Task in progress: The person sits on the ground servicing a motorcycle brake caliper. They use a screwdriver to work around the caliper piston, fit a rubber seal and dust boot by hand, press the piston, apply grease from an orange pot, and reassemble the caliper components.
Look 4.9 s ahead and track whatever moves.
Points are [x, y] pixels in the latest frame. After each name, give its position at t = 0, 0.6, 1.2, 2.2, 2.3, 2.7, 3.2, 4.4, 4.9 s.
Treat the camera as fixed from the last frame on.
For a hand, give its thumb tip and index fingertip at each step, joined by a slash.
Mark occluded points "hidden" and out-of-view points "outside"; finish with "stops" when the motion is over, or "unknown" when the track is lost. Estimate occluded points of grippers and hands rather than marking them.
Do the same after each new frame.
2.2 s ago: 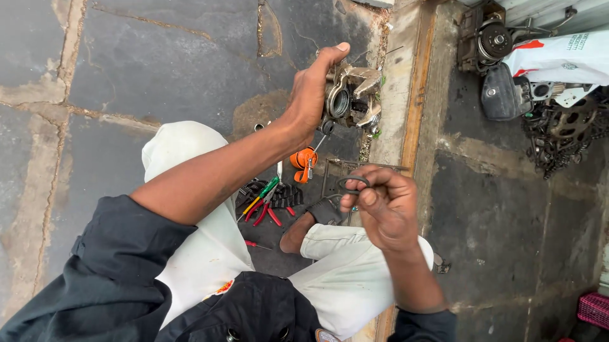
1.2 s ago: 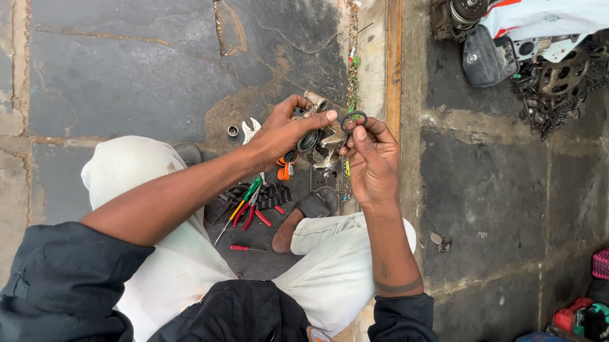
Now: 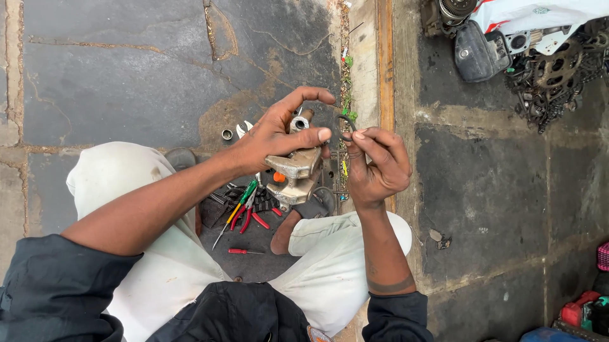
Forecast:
metal brake caliper: [296, 163] [296, 170] [298, 170] [294, 143] [294, 143] [294, 144] stops
black rubber seal ring: [346, 127] [328, 129] [328, 132] [361, 135] [359, 132] [350, 138] [359, 147] [352, 142] [351, 143]
left hand: [325, 132]/[333, 104] [328, 146]/[339, 127] [332, 154]/[325, 140] [309, 101]/[301, 114] [309, 102]/[301, 114] [309, 101]/[300, 113] [310, 102]/[299, 116] [311, 106]/[299, 118] [311, 107]/[299, 118]
right hand: [349, 137]/[357, 134] [337, 144]/[345, 138] [325, 150]/[337, 117] [364, 141]/[366, 122] [363, 143]/[366, 115] [366, 146]/[360, 125] [363, 154]/[364, 130] [363, 151]/[359, 124] [359, 148]/[357, 124]

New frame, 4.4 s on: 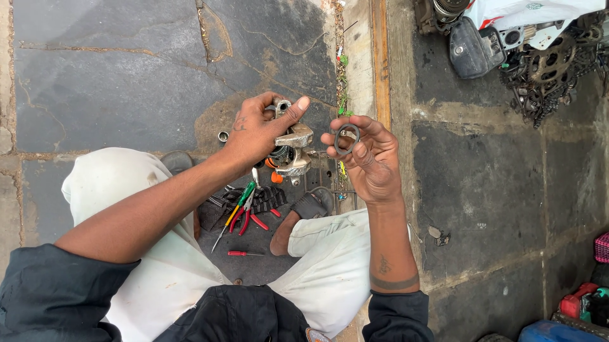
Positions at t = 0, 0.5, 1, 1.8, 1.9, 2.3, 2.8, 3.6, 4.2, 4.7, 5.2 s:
metal brake caliper: [289, 145] [290, 146] [291, 146] [293, 148] [294, 149] [301, 151] [327, 159] [393, 213] [374, 217] [393, 216] [419, 180]
black rubber seal ring: [346, 139] [345, 139] [340, 134] [344, 122] [346, 122] [338, 122] hidden hidden hidden hidden [422, 159]
left hand: [305, 103]/[294, 116] [305, 105]/[293, 116] [305, 105]/[294, 115] [306, 108]/[294, 118] [305, 108]/[294, 117] [314, 111]/[302, 121] [346, 134]/[337, 110] [395, 222]/[398, 219] [371, 224]/[370, 221] [396, 223]/[397, 209] [433, 164]/[429, 147]
right hand: [358, 147]/[353, 120] [354, 144]/[351, 120] [343, 151]/[351, 125] [355, 128]/[348, 104] [356, 126]/[349, 105] [350, 126]/[345, 114] [352, 120]/[351, 106] [396, 235]/[400, 232] [386, 239]/[387, 238] [396, 222]/[396, 221] [428, 172]/[434, 163]

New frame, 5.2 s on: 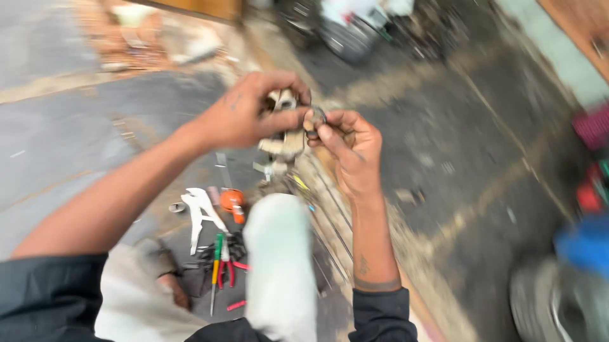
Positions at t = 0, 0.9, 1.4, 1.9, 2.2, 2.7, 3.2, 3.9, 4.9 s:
metal brake caliper: [283, 136] [162, 215] [196, 225] [178, 212] [172, 226] stops
black rubber seal ring: [315, 120] [179, 173] [174, 153] [175, 150] [180, 149] [193, 147] [207, 150] [185, 149] [173, 148]
black striped cloth: [242, 233] [242, 233] [242, 233] [242, 233] [242, 233] [241, 235] [213, 205] [167, 198] [197, 170]
left hand: [308, 119]/[303, 106] [200, 182]/[201, 194] [221, 210]/[214, 217] [198, 205]/[188, 211] [191, 221]/[184, 228] [237, 252]/[231, 241] [182, 170]/[190, 171] [170, 164]/[180, 155] [159, 158]/[158, 150]
right hand: [325, 128]/[327, 118] [189, 169]/[187, 161] [184, 149]/[183, 141] [183, 145]/[182, 137] [190, 145]/[189, 136] [201, 147]/[195, 134] [211, 140]/[206, 137] [203, 144]/[199, 139] [203, 142]/[203, 130]

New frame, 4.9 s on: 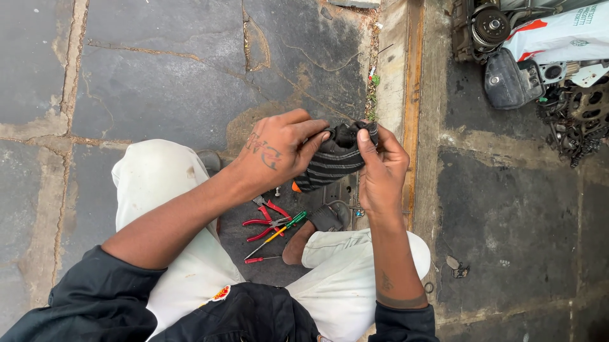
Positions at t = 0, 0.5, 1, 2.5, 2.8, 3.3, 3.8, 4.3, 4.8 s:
black rubber seal ring: [333, 129] [329, 130] hidden [341, 149] [341, 154] [349, 146] stops
black striped cloth: [335, 160] [320, 162] [329, 168] [325, 179] [331, 179] [340, 165] [345, 166] [335, 165] [329, 164]
left hand: [327, 136]/[326, 126] [320, 140]/[325, 128] [329, 144]/[328, 135] [333, 148]/[334, 152] [334, 145]/[340, 150] [330, 136]/[337, 138] stops
right hand: [358, 137]/[361, 124] [336, 147]/[336, 128] [333, 142]/[337, 130] [355, 152]/[359, 141] [363, 150]/[365, 140] [387, 139]/[389, 129] [402, 149]/[401, 137] [389, 162]/[391, 148] [359, 169]/[365, 148]

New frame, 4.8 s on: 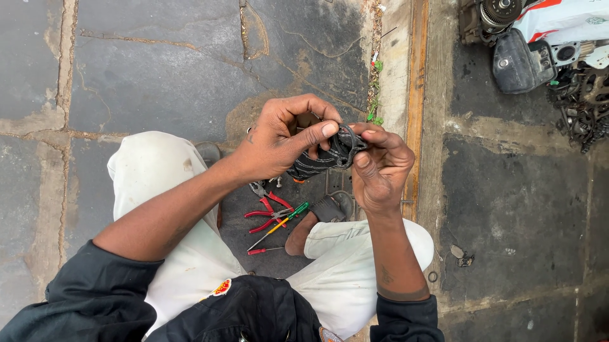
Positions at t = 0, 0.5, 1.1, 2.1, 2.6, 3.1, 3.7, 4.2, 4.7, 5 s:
black rubber seal ring: [348, 137] [342, 144] [346, 140] [343, 132] [331, 118] [336, 124] [342, 129] [331, 123] [329, 121] [329, 117]
black striped cloth: [328, 155] [322, 159] [319, 161] [322, 159] [315, 162] [326, 157] [323, 162] [315, 168] stops
left hand: [330, 128]/[337, 124] [332, 133]/[341, 125] [315, 142]/[349, 127] [318, 141]/[340, 118] [322, 113]/[321, 101] [316, 134]/[331, 114] [318, 135]/[339, 116] [325, 118]/[337, 98] [322, 116]/[326, 101] [322, 113]/[328, 97]
right hand: [360, 159]/[367, 137] [342, 167]/[358, 157] [345, 153]/[354, 141] [345, 143]/[353, 135] [339, 140]/[347, 131] [340, 140]/[348, 133] [340, 140]/[349, 133] [335, 142]/[344, 135] stops

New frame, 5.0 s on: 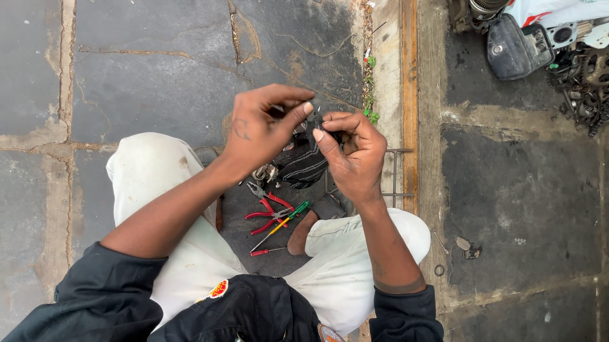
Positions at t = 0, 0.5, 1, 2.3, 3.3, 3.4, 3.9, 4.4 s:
black rubber seal ring: [315, 113] [319, 117] [318, 119] [320, 115] [314, 116] [316, 123] [317, 116] [325, 127]
left hand: [309, 109]/[313, 93] [310, 115]/[316, 98] [310, 119]/[323, 101] [310, 111]/[311, 98] [307, 110]/[308, 95] [304, 121]/[318, 102] [307, 111]/[309, 97] [306, 134]/[322, 114]

